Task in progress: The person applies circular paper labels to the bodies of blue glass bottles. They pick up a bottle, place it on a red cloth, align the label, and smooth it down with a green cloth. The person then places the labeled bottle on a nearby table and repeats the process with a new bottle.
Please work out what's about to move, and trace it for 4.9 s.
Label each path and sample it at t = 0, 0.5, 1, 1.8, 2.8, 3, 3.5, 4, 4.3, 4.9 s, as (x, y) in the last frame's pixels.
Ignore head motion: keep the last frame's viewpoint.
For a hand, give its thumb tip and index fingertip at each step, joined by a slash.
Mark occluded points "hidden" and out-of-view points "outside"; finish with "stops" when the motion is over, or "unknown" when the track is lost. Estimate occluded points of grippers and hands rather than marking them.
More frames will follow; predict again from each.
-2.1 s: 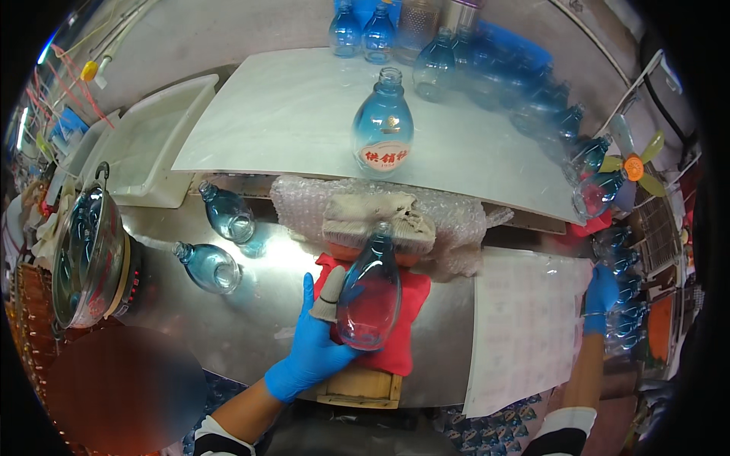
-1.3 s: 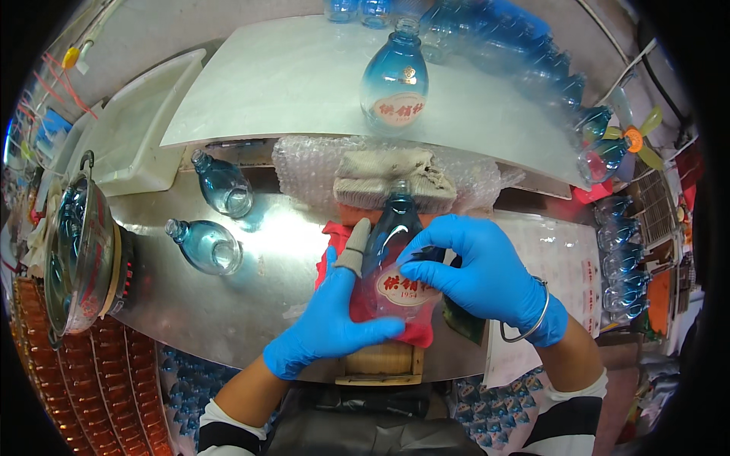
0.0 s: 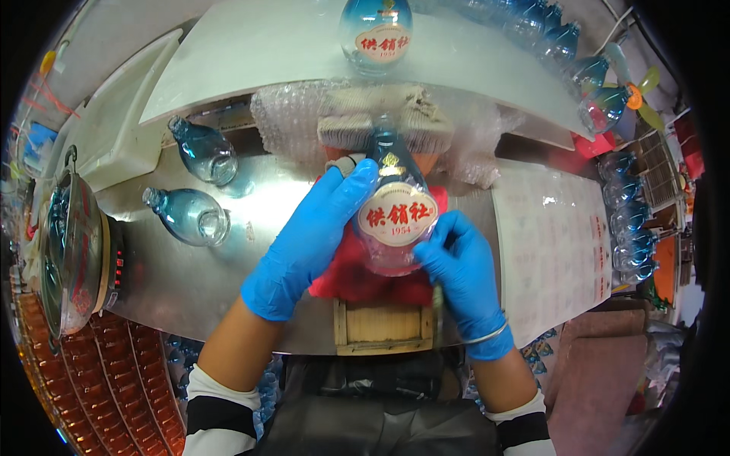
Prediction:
flat green scraper: (438, 310) (447, 296) (448, 293) (447, 303) (479, 252) (456, 265) (470, 261) (401, 309) (445, 279) (423, 280)
left hand: (373, 173)/(380, 162) (388, 252)/(369, 166) (386, 254)/(367, 168) (379, 248)/(365, 170) (385, 257)/(363, 169) unknown
right hand: (415, 243)/(432, 242) (424, 237)/(436, 233) (422, 236)/(434, 233) (420, 241)/(433, 233) (497, 206)/(469, 214) (469, 250)/(468, 240) (455, 273)/(469, 263) (421, 323)/(399, 325) (461, 293)/(446, 298) (444, 302)/(425, 304)

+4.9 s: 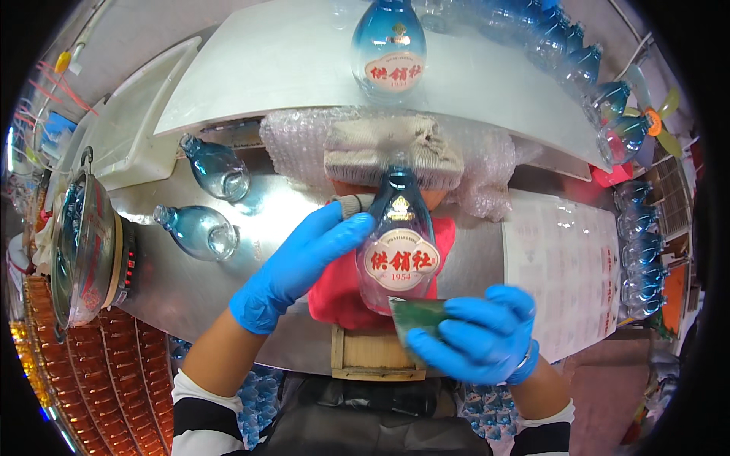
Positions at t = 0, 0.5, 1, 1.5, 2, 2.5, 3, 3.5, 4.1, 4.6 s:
flat green scraper: (417, 318) (390, 330) (415, 172) (438, 252) (451, 313) (458, 321) (457, 313) (468, 270) (447, 267) (451, 294)
left hand: (376, 230)/(380, 204) (409, 206)/(414, 209) (355, 225)/(381, 208) (380, 254)/(373, 205) (359, 239)/(369, 201) (356, 235)/(372, 200) (360, 243)/(374, 203) (420, 329)/(387, 229) (406, 321)/(347, 219) (405, 320)/(353, 214)
right hand: (437, 340)/(415, 343) (421, 327)/(400, 321) (416, 175)/(420, 138) (414, 264)/(443, 266) (423, 250)/(435, 256) (425, 253)/(438, 258) (431, 243)/(436, 253) (492, 243)/(483, 238) (455, 240)/(464, 248) (463, 269)/(466, 282)

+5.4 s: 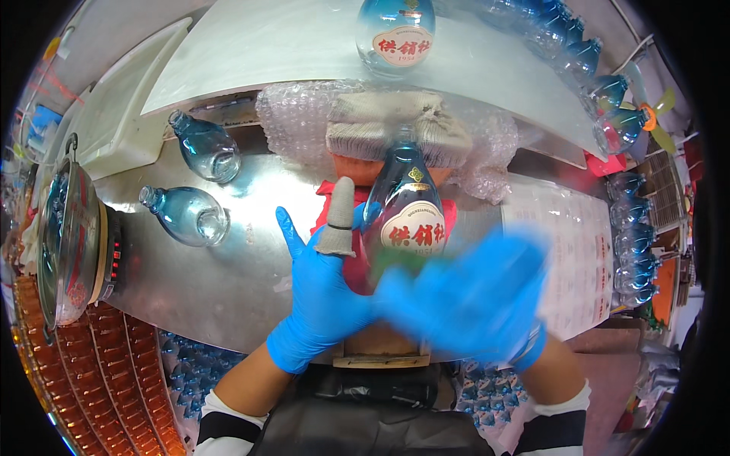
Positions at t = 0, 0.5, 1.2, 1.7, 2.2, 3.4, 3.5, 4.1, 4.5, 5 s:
blue glass bottle: (405, 219) (398, 221) (393, 219) (394, 242) (564, 448) hidden hidden hidden hidden hidden
blue glass bottle: (187, 214) (187, 214) (187, 214) (187, 214) (187, 214) (187, 214) (187, 214) (187, 214) (201, 221) (319, 230)
round label with red characters: (413, 233) (398, 228) (388, 229) (391, 263) hidden hidden hidden hidden hidden hidden
flat green scraper: (397, 267) (461, 251) (451, 303) (518, 271) outside hidden hidden hidden hidden hidden
left hand: (417, 293)/(354, 188) (389, 291)/(342, 180) (390, 292)/(347, 190) (403, 312)/(384, 216) (479, 383)/(538, 297) (485, 381)/(536, 356) (499, 397)/(546, 379) (185, 182)/(166, 188) (225, 208)/(179, 174) (341, 247)/(304, 168)
right hand: (422, 271)/(414, 260) (471, 283)/(463, 284) (465, 306)/(459, 303) (514, 205)/(484, 212) (560, 455)/(580, 431) (443, 448)/(439, 446) (440, 448)/(438, 447) (565, 379)/(557, 364) (611, 366)/(592, 355) (609, 293)/(588, 310)

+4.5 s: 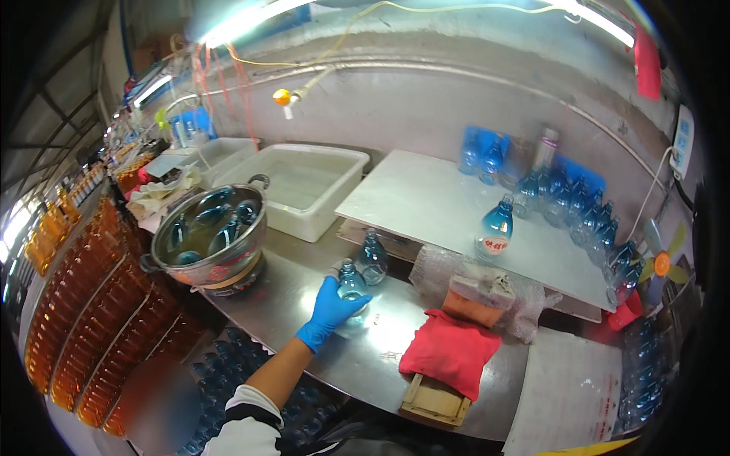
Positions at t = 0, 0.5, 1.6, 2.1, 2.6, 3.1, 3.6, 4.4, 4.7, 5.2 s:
blue glass bottle: (351, 296) (439, 317) (456, 331) (468, 329) (467, 331) (466, 326) (473, 324) stops
round label with red characters: hidden hidden hidden hidden hidden (502, 354) (474, 342) (473, 343) (473, 339) (475, 330)
flat green scraper: hidden hidden (605, 411) (612, 411) (588, 402) (526, 374) (496, 365) (473, 393) (476, 392) (482, 389)
left hand: (369, 297)/(346, 263) (444, 328)/(435, 290) (444, 368)/(446, 312) (457, 364)/(449, 316) (454, 367)/(451, 316) (454, 366)/(451, 307) (467, 360)/(457, 307) (483, 309)/(476, 314) (477, 308)/(479, 311) (462, 346)/(463, 307)
right hand: outside (606, 406)/(587, 422) (608, 388)/(618, 392) (613, 394)/(622, 394) (616, 364)/(618, 362) (512, 338)/(512, 336) (483, 328)/(483, 327) (468, 357)/(488, 363) (470, 355)/(484, 361) (482, 350)/(486, 353)

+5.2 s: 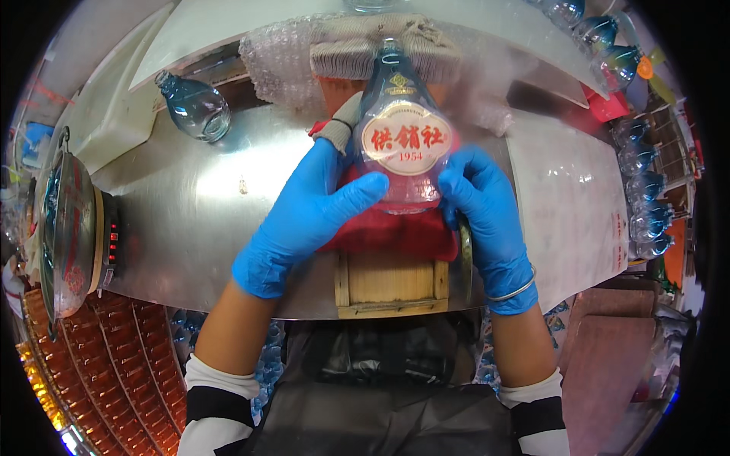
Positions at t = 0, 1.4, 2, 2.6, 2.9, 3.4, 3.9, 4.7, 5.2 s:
round label with red characters: (406, 139) (403, 134) (402, 137) (413, 140) (424, 143) (408, 155) (393, 159) (409, 162) (408, 170)
flat green scraper: (465, 253) (463, 252) (438, 217) (437, 216) (413, 235) (429, 229) (468, 218) (396, 232) (406, 45)
left hand: (391, 183)/(365, 101) (389, 183)/(361, 102) (392, 188)/(357, 103) (406, 216)/(344, 100) (411, 206)/(329, 105) (403, 216)/(352, 130) (392, 216)/(337, 115) (422, 101)/(421, 110) (361, 88)/(399, 103)
right hand: (437, 175)/(447, 176) (437, 170)/(444, 171) (447, 210)/(456, 203) (448, 255)/(440, 231) (422, 278)/(398, 264) (440, 264)/(422, 257) (476, 228)/(471, 232) (439, 252)/(406, 237) (400, 71)/(402, 24)

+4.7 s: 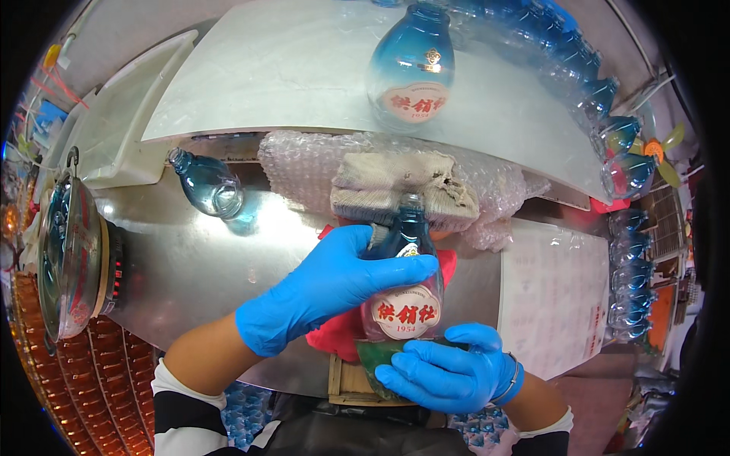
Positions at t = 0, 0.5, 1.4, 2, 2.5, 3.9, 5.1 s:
round label with red characters: (406, 312) (404, 308) (409, 306) (410, 298) (403, 301) (405, 303) (429, 299)
flat green scraper: (386, 363) (429, 206) (448, 360) (447, 346) (464, 345) (461, 316) (395, 348)
left hand: (430, 265)/(427, 254) (376, 229)/(409, 232) (393, 297)/(381, 234) (384, 290)/(382, 229) (370, 281)/(378, 232) (417, 355)/(374, 259) (420, 343)/(337, 254)
right hand: (416, 377)/(392, 373) (416, 231)/(430, 181) (420, 302)/(448, 300) (433, 293)/(445, 290) (435, 289)/(442, 288) (469, 299)/(479, 309) (415, 371)/(396, 372)

